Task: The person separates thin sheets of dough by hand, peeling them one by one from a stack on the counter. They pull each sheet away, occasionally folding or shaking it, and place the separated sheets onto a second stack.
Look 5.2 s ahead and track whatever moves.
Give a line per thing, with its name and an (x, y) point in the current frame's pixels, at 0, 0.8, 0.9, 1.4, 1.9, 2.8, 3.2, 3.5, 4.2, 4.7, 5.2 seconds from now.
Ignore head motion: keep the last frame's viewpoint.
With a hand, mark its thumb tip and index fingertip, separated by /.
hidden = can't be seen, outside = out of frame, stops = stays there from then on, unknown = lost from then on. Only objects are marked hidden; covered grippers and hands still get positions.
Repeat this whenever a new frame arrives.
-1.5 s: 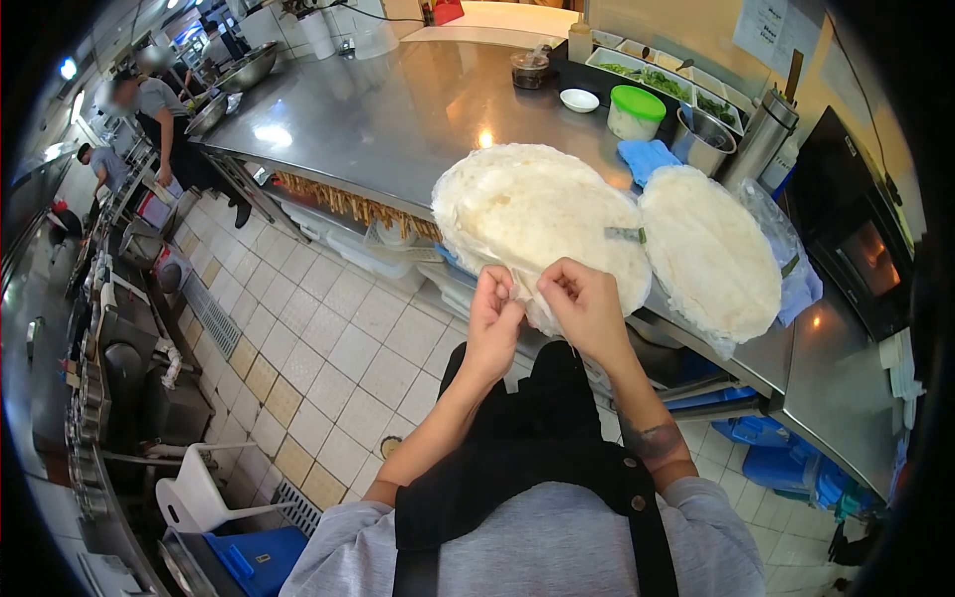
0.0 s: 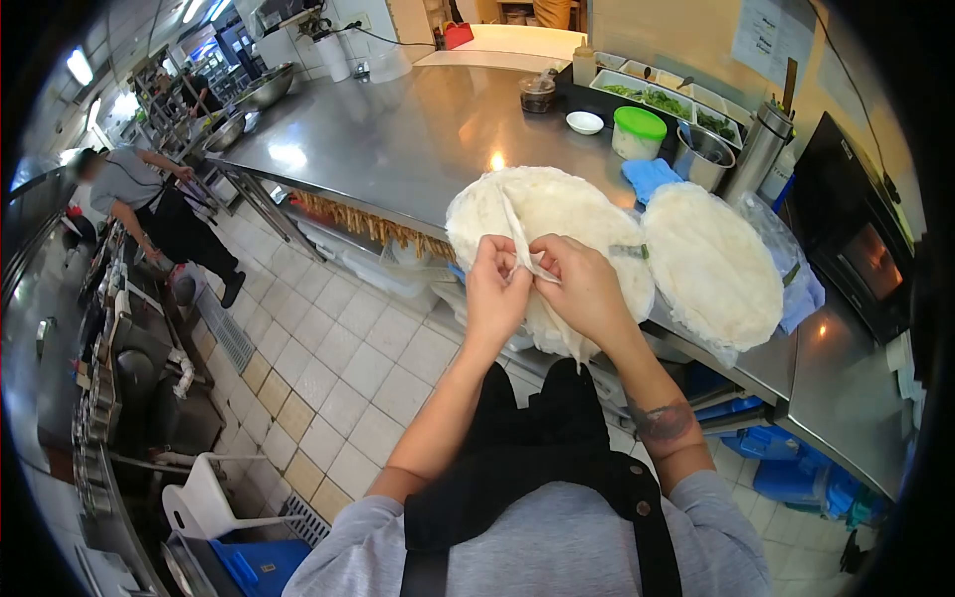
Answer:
thin white dough sheet: (555, 269) (555, 275) (563, 281) (540, 282) (564, 280) (701, 230) (802, 302) (766, 234) (709, 262) stops
thin white dough sheet: hidden hidden hidden hidden hidden (534, 264) (534, 264) (529, 267) (522, 258) (554, 251) (548, 257)
left hand: (524, 264)/(513, 251) (527, 241)/(519, 231) (544, 256)/(536, 249) (477, 257)/(460, 241) (569, 260)/(527, 216) (568, 255)/(529, 218) (573, 258)/(535, 218) (627, 268)/(608, 224) (453, 279)/(463, 247) (510, 309)/(505, 292) (501, 294)/(498, 270)
right hand: (544, 273)/(537, 262) (556, 255)/(554, 233) (554, 252)/(551, 229) (589, 241)/(589, 225) (584, 229)/(589, 233) (816, 247)/(809, 227) (872, 294)/(864, 257) (853, 188)/(838, 154) (540, 298)/(539, 262) (521, 326)/(519, 287) (563, 268)/(566, 268)

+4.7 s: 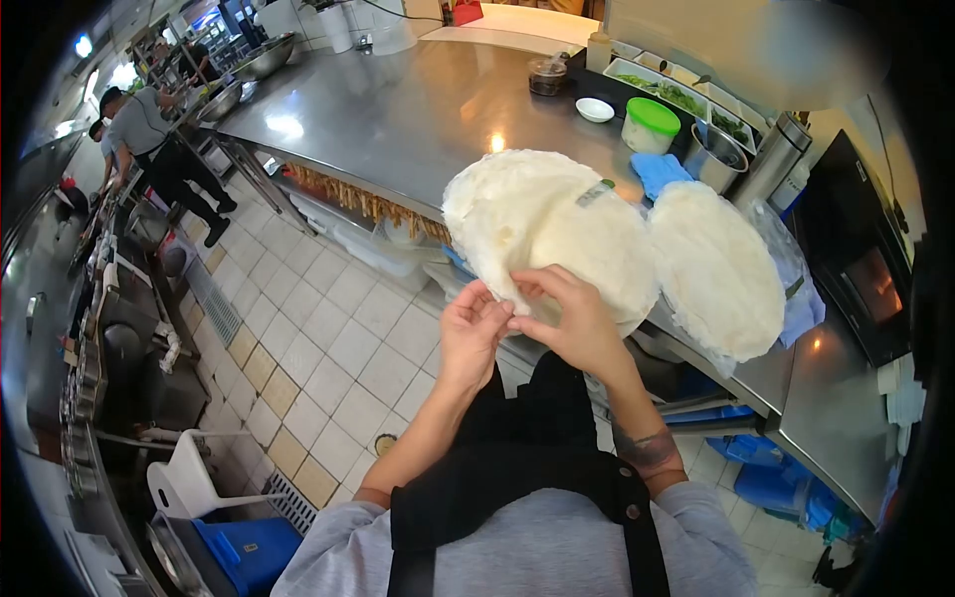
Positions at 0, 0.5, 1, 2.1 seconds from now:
thin white dough sheet: (570, 254) (567, 264) (564, 273) (572, 298)
left hand: (507, 302)/(502, 283) (499, 285)/(497, 260) (515, 288)/(507, 247) (523, 290)/(519, 267)
right hand: (518, 322)/(519, 279) (567, 263)/(571, 263) (576, 281)/(572, 282) (559, 280)/(554, 259)

